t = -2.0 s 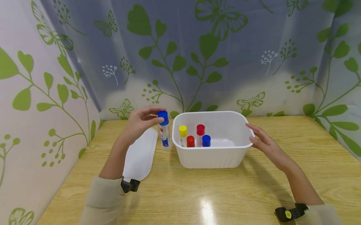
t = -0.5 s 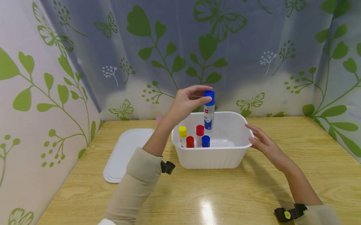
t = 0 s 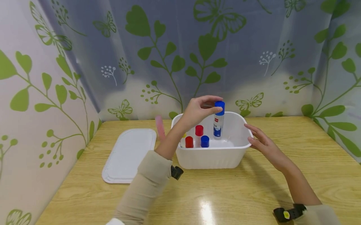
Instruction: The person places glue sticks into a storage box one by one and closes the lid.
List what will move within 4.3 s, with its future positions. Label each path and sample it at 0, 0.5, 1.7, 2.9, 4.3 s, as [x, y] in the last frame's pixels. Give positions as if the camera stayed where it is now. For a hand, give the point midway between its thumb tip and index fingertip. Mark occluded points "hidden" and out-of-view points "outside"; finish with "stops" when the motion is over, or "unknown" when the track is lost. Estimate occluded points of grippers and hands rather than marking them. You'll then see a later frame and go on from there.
white glue stick with blue cap: [218, 120] [222, 130] [222, 141] stops
left hand: [219, 105] [223, 117] [224, 135] [224, 129] [159, 117]

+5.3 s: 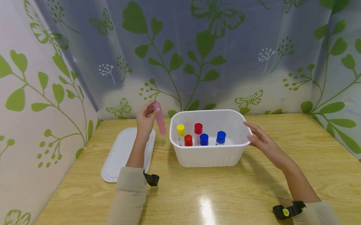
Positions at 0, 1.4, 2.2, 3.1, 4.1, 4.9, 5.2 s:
pink glue stick: [160, 118] [198, 98] [212, 114] [213, 128] [213, 135] stops
left hand: [159, 106] [197, 82] [211, 100] [214, 116] [214, 127] stops

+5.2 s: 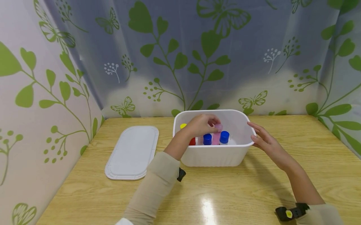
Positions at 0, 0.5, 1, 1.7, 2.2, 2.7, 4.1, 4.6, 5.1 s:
white plastic box lid: [133, 152] [133, 152] [133, 152] [133, 152] [133, 152] [133, 152] [130, 147] [131, 146] [128, 143]
left hand: [218, 127] [219, 123] [189, 108] [116, 139] [115, 150] [116, 154] [114, 146] [114, 145] [109, 140]

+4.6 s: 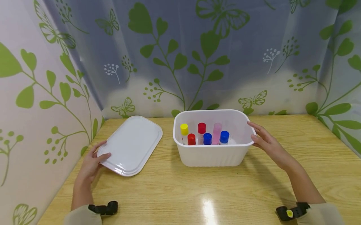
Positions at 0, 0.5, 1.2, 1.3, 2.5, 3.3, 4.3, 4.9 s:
white plastic box lid: [131, 146] [128, 143] [131, 128] [132, 126] [181, 113] [204, 111] [214, 106] [211, 104]
left hand: [114, 146] [109, 141] [106, 130] [107, 128] [149, 107] [169, 100] [173, 109] [170, 108]

